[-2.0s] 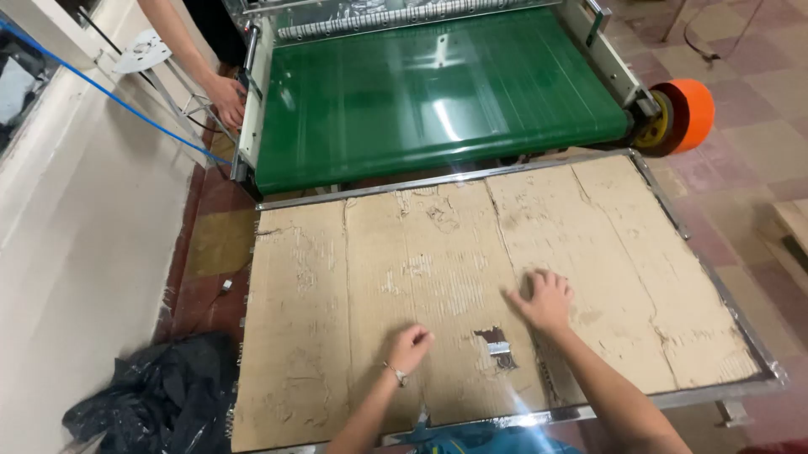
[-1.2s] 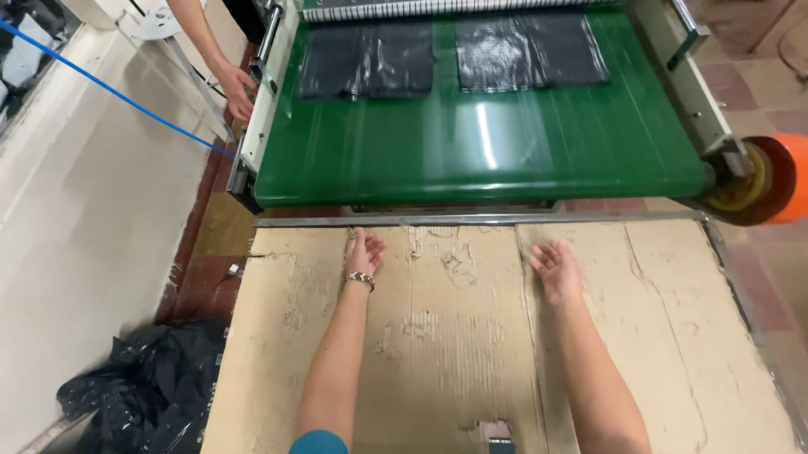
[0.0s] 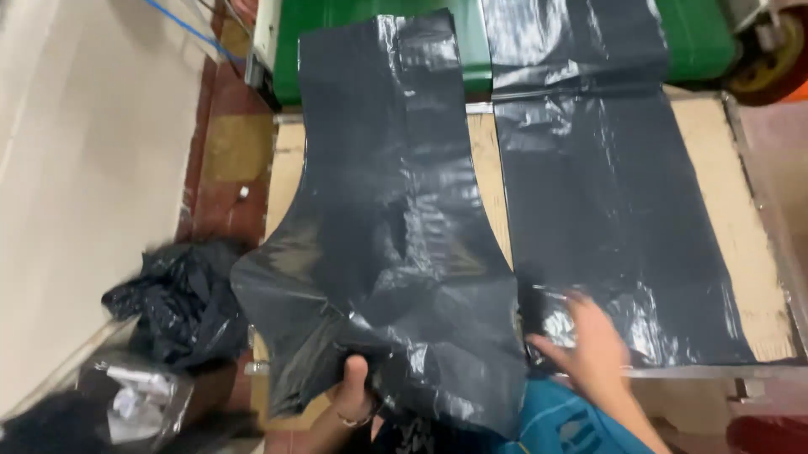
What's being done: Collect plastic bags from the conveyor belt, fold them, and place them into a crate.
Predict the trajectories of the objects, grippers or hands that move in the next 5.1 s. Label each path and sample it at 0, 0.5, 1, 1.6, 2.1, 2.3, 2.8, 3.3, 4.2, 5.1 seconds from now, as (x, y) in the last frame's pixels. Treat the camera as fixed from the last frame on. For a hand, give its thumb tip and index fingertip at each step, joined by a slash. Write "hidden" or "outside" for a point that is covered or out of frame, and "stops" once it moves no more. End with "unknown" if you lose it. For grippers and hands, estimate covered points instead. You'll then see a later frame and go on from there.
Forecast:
black plastic bag stack: (385, 233) (397, 180) (399, 162) (394, 184) (399, 203) (397, 200) (397, 186) (400, 184) (419, 254) (409, 282)
black plastic bag stack: (603, 189) (607, 169) stops
left hand: (353, 360)/(339, 341) (337, 153)/(325, 128) (335, 272)/(324, 280) (327, 276)/(323, 272) (333, 306)/(320, 291) (350, 294)/(337, 271) (396, 216)/(385, 187) (396, 201)/(386, 184) (340, 226)/(314, 215) (403, 368)/(388, 366)
right hand: (531, 338)/(559, 296) (497, 216)/(493, 202) (477, 238)/(496, 222) (488, 232)/(499, 214) (506, 258)/(505, 240) (479, 270)/(484, 247) (430, 217)/(419, 196) (444, 133)/(452, 92) (457, 268)/(451, 235) (406, 361)/(395, 339)

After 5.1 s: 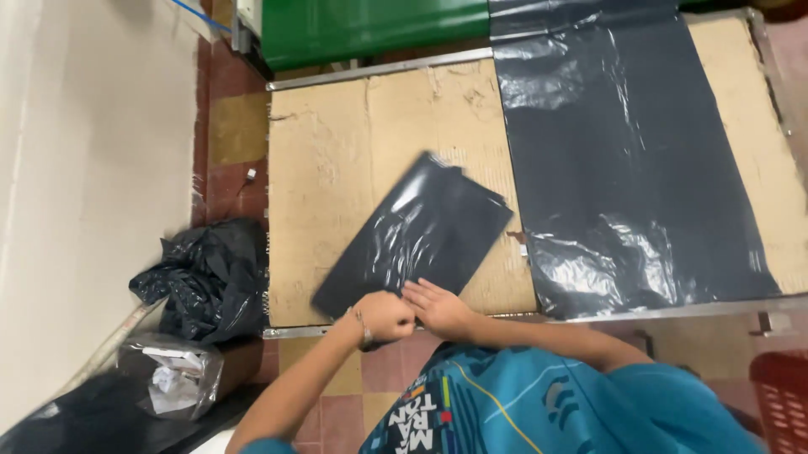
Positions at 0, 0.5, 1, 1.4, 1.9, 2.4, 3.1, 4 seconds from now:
black plastic bag stack: (414, 240) (443, 233) (402, 249) stops
black plastic bag stack: (619, 145) (619, 145) (596, 134) (617, 130) (622, 86) (640, 95) (726, 250) (591, 158)
left hand: (414, 326)/(399, 325) (384, 235)/(374, 237) (501, 262)/(493, 239) (635, 332)/(607, 271) (567, 261)/(555, 235) (673, 232)/(614, 206) outside (532, 243)/(509, 241)
right hand: (417, 320)/(404, 299) (483, 254)/(472, 255) (707, 237)/(768, 235) (731, 232)/(723, 228) (778, 147)/(802, 104) (793, 130)/(798, 124) outside (731, 178)/(724, 176)

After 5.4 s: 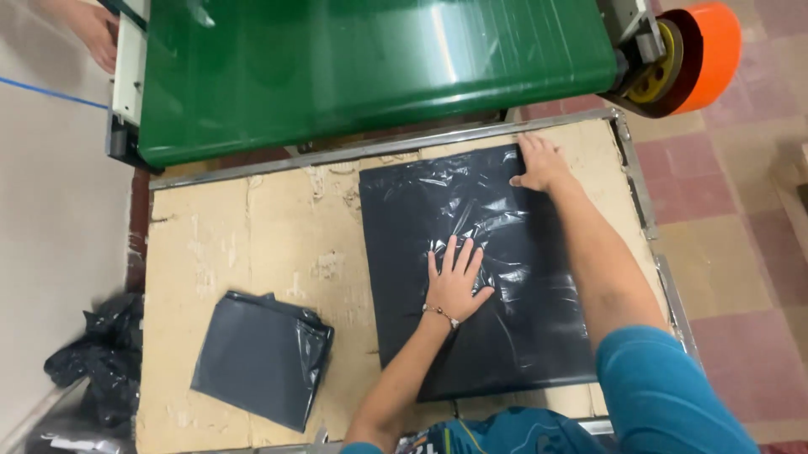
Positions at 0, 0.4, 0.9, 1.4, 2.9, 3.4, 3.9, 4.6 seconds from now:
black plastic bag stack: (477, 271) (482, 314) (478, 328) (494, 332) (259, 352) (275, 356) outside outside
left hand: (492, 290)/(481, 251) (401, 257)/(437, 268) (387, 304)/(371, 280) (442, 410)/(436, 408) (196, 353)/(183, 354) (243, 322)/(227, 315) outside (366, 388)/(365, 376)
right hand: (511, 183)/(519, 134) (532, 260)/(539, 251) (577, 378)/(563, 369) (480, 398)/(463, 373) (312, 359)/(316, 351) (298, 366)/(327, 327) outside outside

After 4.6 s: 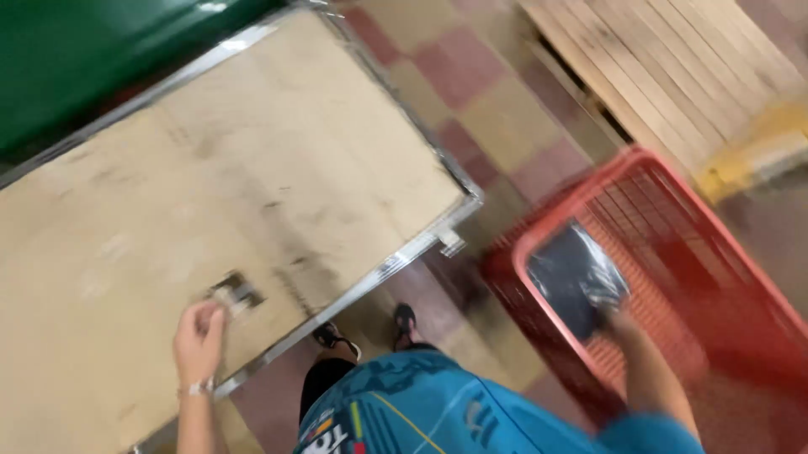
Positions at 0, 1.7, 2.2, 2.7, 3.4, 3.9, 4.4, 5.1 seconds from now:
black plastic bag stack: hidden outside (18, 434) (54, 284) (48, 279) (60, 291) (74, 291) (83, 307)
left hand: (218, 312)/(215, 305) outside outside outside (3, 428)/outside (7, 445)/(9, 449) (1, 444)/outside outside/(22, 311)

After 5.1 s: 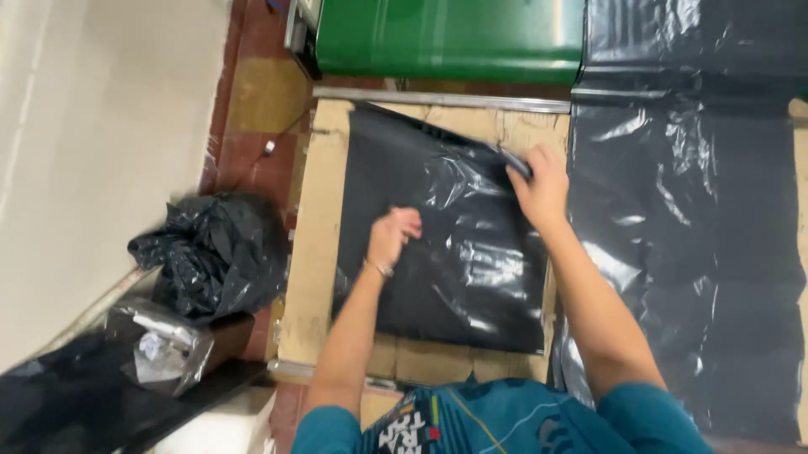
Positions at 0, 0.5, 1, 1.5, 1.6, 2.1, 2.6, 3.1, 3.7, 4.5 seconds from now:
black plastic bag stack: (442, 237) (443, 279) (443, 290) (466, 306) (467, 304) (436, 306) stops
black plastic bag stack: (688, 208) (688, 208) (688, 208) (688, 208) (688, 208) (668, 252) (665, 253) (649, 217) (737, 398) (619, 248)
left hand: (392, 210)/(416, 213) (357, 225)/(351, 219) (376, 348)/(367, 352) (414, 269)/(413, 274) (414, 284)/(408, 280) (452, 311)/(451, 296) (559, 409)/(600, 371) (572, 357)/(614, 337) outside (580, 172)/(555, 171)
right hand: (509, 171)/(520, 165) (524, 337)/(510, 323) (409, 358)/(401, 332) (495, 348)/(492, 359) (505, 338)/(497, 340) (730, 376)/(763, 378) (763, 380)/(779, 380) (788, 281)/(777, 271) outside (765, 175)/(773, 176)

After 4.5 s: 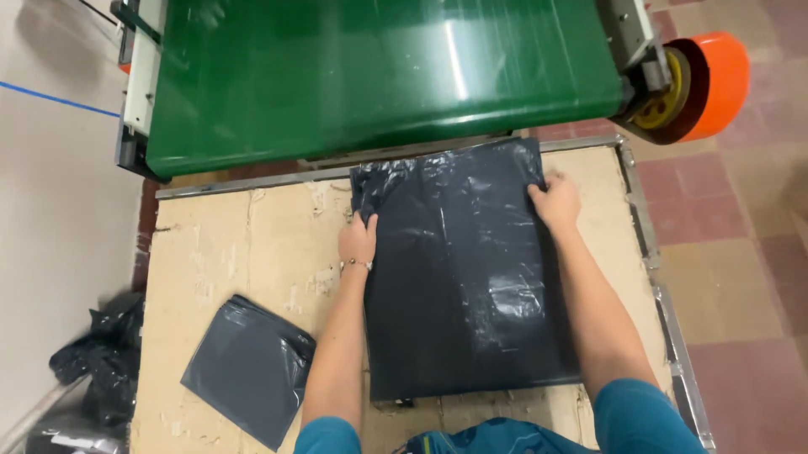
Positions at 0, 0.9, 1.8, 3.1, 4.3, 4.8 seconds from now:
black plastic bag stack: (461, 271) (455, 260) (465, 310) (538, 333) (294, 345) (277, 415)
left hand: (375, 217)/(363, 219) (451, 270)/(443, 258) (383, 350)/(354, 319) (501, 303)/(483, 285) (242, 332)/(226, 322) outside/(264, 444)
right hand: (530, 189)/(540, 188) (508, 153)/(517, 142) (577, 364)/(561, 350) (567, 380)/(552, 376) (298, 387)/(310, 364) outside/(334, 423)

